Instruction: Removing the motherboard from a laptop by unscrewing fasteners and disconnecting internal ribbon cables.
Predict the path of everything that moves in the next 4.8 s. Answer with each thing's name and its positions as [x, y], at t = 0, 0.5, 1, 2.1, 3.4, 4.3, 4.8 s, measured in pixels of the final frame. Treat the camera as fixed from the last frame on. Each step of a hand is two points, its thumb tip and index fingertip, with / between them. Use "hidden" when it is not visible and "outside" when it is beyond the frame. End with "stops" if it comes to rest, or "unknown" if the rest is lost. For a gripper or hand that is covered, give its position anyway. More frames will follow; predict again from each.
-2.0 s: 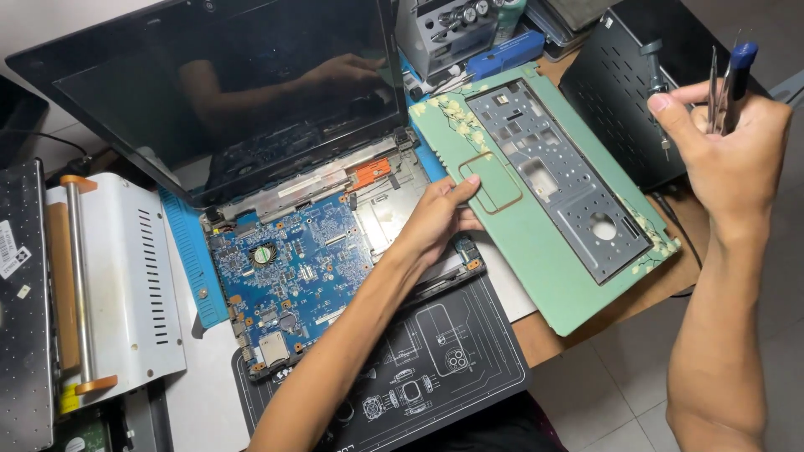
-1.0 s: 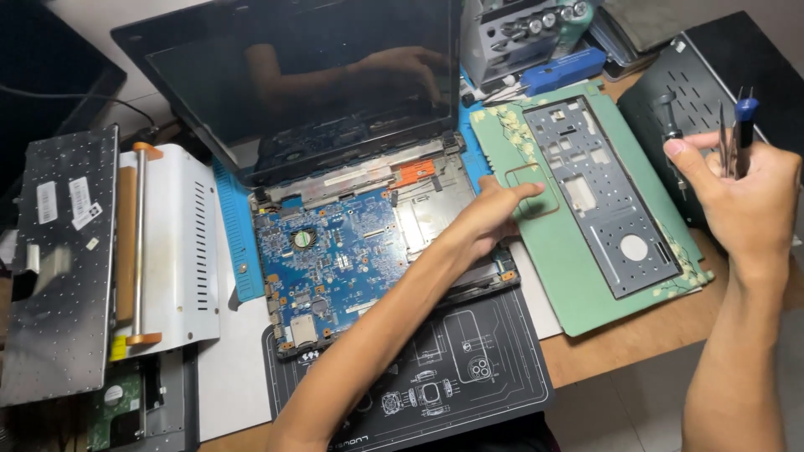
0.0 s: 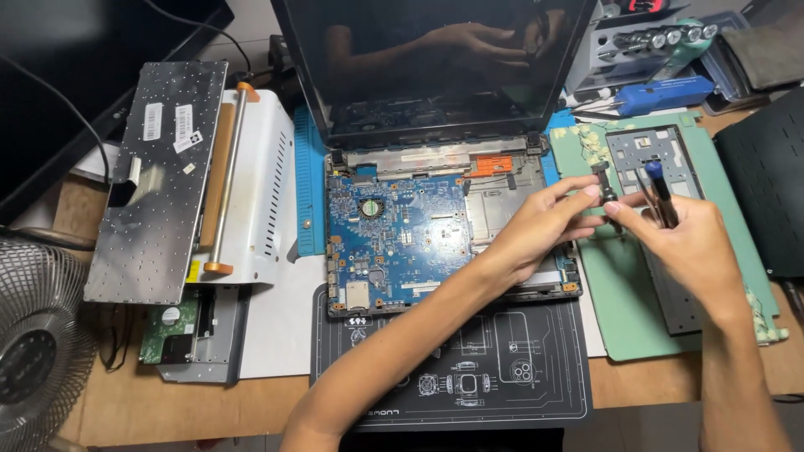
dark metal precision screwdriver: [608, 196] [465, 221] [415, 232] [384, 217] [365, 215] stops
blue-capped black screwdriver: [663, 201] [535, 203] [463, 212] [413, 212] [400, 208] stops
metal tweezers: [648, 201] [554, 213] [471, 224] [459, 206] [443, 215] [598, 112] [589, 116]
left hand: [595, 191]/[604, 182] [464, 189]/[477, 201] [441, 228]/[439, 237] [408, 203]/[423, 218] [395, 204]/[407, 211] [398, 202]/[414, 209] [397, 201]/[414, 206]
right hand: [611, 210]/[620, 220] [548, 189]/[506, 222] [467, 216]/[456, 210] [460, 190]/[446, 188] [459, 206]/[448, 235] [638, 129]/[611, 113] [624, 130]/[597, 112]

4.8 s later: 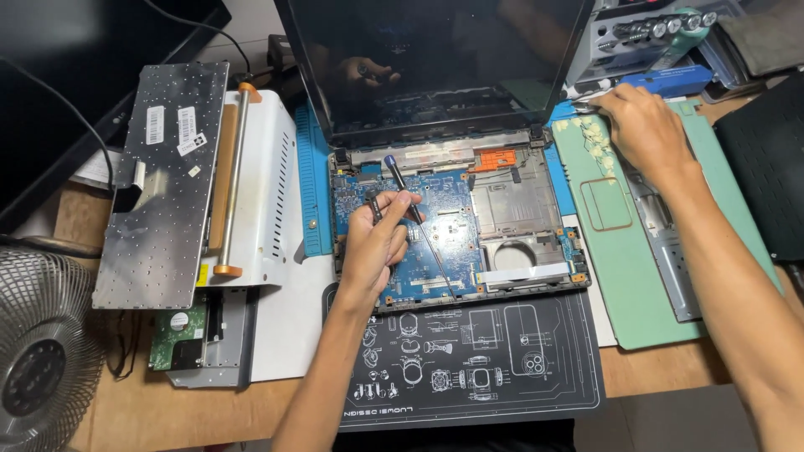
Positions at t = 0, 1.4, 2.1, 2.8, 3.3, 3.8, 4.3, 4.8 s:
dark metal precision screwdriver: [374, 208] [406, 229] [402, 209] [401, 208] [400, 208] [400, 211] [356, 207] [352, 208]
blue-capped black screwdriver: [410, 202] [453, 221] [750, 41] [686, 23] [658, 15] [649, 24] [637, 38] [637, 38]
left hand: [405, 196]/[422, 200] [456, 224]/[454, 219] [427, 205]/[442, 205] [421, 203]/[440, 208] [420, 203]/[439, 207] [422, 203]/[440, 209] [352, 190]/[383, 184] [353, 198]/[380, 180]
right hand: [625, 119]/[598, 101] [480, 231]/[474, 197] [725, 45]/[755, 31] unknown

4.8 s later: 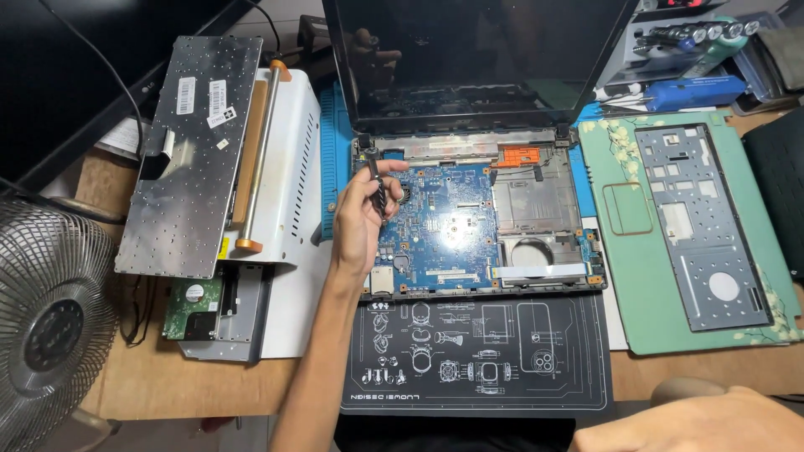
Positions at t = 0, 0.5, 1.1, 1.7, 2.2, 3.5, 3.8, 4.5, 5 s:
dark metal precision screwdriver: [377, 191] [469, 288] [474, 291] [495, 278] [490, 278] [532, 242] [577, 225] [589, 217] [531, 161]
small blue daughterboard: [590, 257] [590, 257] [590, 257] [590, 257] [590, 257] [590, 257] [590, 257] [591, 256] [568, 208]
white ribbon cable with blue ends: [541, 271] [541, 271] [533, 273] [538, 273] [529, 273] [549, 271] [549, 271] [549, 271] [531, 241]
left hand: [379, 182]/[407, 166] [476, 277]/[484, 272] [468, 277]/[488, 277] [486, 269]/[506, 279] [482, 271]/[499, 278] [523, 242]/[536, 238] [562, 226]/[558, 229] [586, 228]/[570, 220] [563, 177]/[550, 190]
right hand: outside [572, 398]/[556, 397] [526, 284]/[527, 273] [522, 284]/[521, 270] [520, 285]/[522, 270] [621, 257]/[591, 244] [607, 262]/[581, 246] [597, 270]/[581, 243] [584, 207]/[583, 185]

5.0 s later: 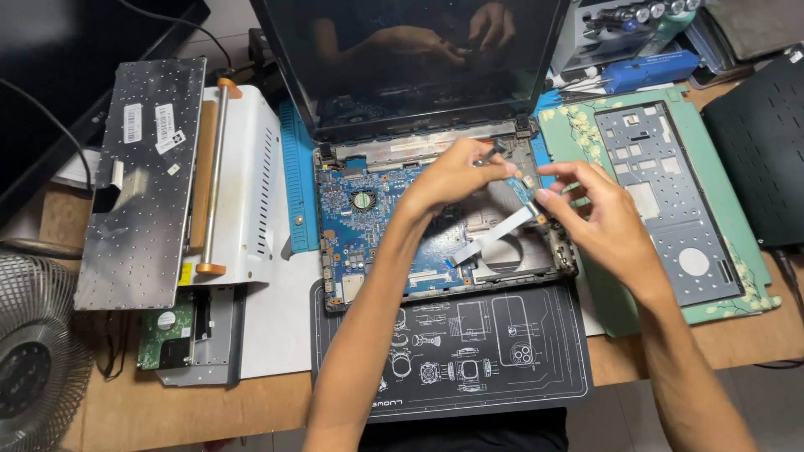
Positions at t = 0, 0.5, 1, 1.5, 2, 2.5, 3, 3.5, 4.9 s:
dark metal precision screwdriver: [487, 154] [382, 117] [372, 111] [361, 102] [371, 110] [373, 111] [370, 111] [338, 104] [334, 95]
small blue daughterboard: [525, 198] [425, 123] [409, 118] [387, 113] [392, 119] [392, 125] [386, 125] [366, 107] [382, 89]
white ribbon cable with blue ends: [492, 235] [432, 180] [419, 171] [389, 176] [395, 183] [389, 185] [396, 194] [384, 170] [399, 158]
left hand: [519, 168]/[509, 182] [422, 120]/[423, 125] [402, 117]/[403, 130] [388, 102]/[387, 119] [395, 114]/[395, 126] [394, 118]/[392, 130] [389, 120]/[385, 131] [366, 98]/[359, 112] [364, 83]/[365, 101]
right hand: [541, 197]/[538, 174] [454, 138]/[440, 122] [435, 132]/[422, 110] [417, 127]/[412, 117] [422, 141]/[419, 133] [420, 145]/[423, 144] [418, 145]/[417, 143] [394, 122]/[394, 117] [398, 107]/[398, 90]

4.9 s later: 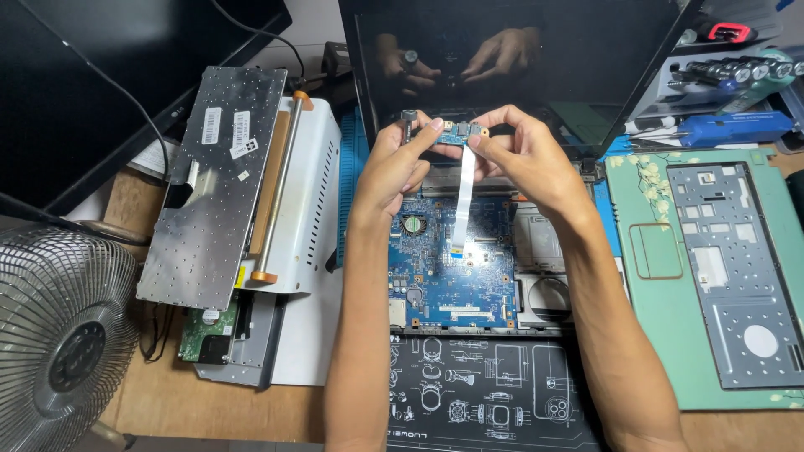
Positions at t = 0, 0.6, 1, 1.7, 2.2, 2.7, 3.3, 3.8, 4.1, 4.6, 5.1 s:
dark metal precision screwdriver: [407, 127] [410, 132] [428, 140] [428, 137] [356, 252] [286, 346] [298, 360] [309, 361] [350, 296] [425, 141] [367, 155]
small blue daughterboard: [462, 132] [473, 152] [483, 171] [477, 181] [430, 246] [302, 322] [291, 329] stops
white ribbon cable with blue ends: [464, 197] [470, 177] [462, 180] [454, 183] [382, 239] hidden hidden hidden [283, 360] stops
left hand: [440, 119]/[436, 135] [457, 131]/[452, 147] [471, 151]/[469, 169] [474, 157]/[466, 146] [380, 258]/[380, 250] [292, 345]/[291, 348] [298, 363]/[290, 345] [318, 347]/[316, 357] [364, 295]/[365, 307] [427, 163]/[439, 156] [390, 171]/[389, 165]
right hand: [469, 145]/[469, 127] [489, 126]/[490, 115] [480, 142]/[485, 126] [471, 170]/[474, 134] [411, 237]/[404, 197] [316, 335]/[309, 317] [310, 340]/[308, 320] [315, 337]/[313, 313] [396, 253]/[377, 229] [504, 164]/[490, 137] [485, 169]/[474, 143]

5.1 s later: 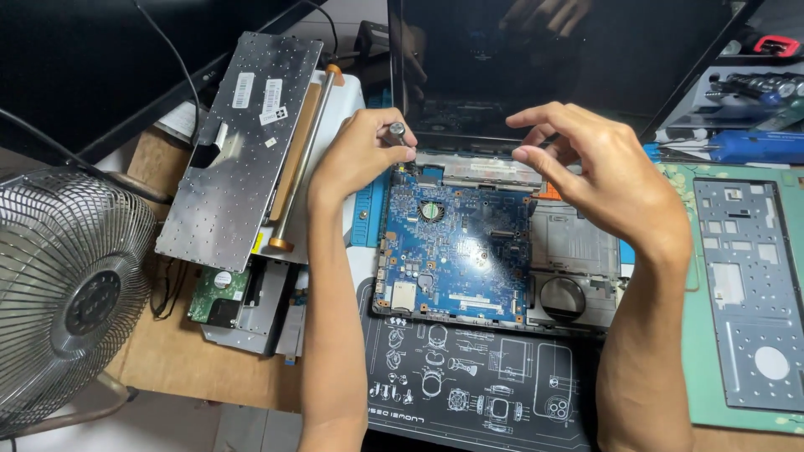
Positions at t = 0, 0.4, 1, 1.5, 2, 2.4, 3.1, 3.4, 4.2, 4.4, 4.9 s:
dark metal precision screwdriver: [396, 134] [394, 134] [397, 140] [393, 141] [382, 140] [381, 140] [401, 145] [401, 141] [401, 151] [399, 150] [408, 152]
left hand: [417, 153]/[417, 147] [407, 153]/[410, 147] [412, 157]/[415, 155] [408, 157]/[412, 155] [402, 157]/[402, 154] [401, 158]/[403, 154] [414, 162]/[423, 156] [413, 160]/[421, 154] [418, 167]/[420, 152] [417, 167]/[420, 148] [414, 168]/[430, 151]
right hand: [517, 155]/[509, 129] [501, 159]/[492, 138] [499, 164]/[492, 142] [496, 167]/[491, 146] [495, 172]/[490, 148] [498, 173]/[491, 147] [441, 215]/[429, 189] [450, 211]/[438, 186] [412, 163]/[399, 146] [410, 165]/[399, 149] [419, 163]/[414, 155]

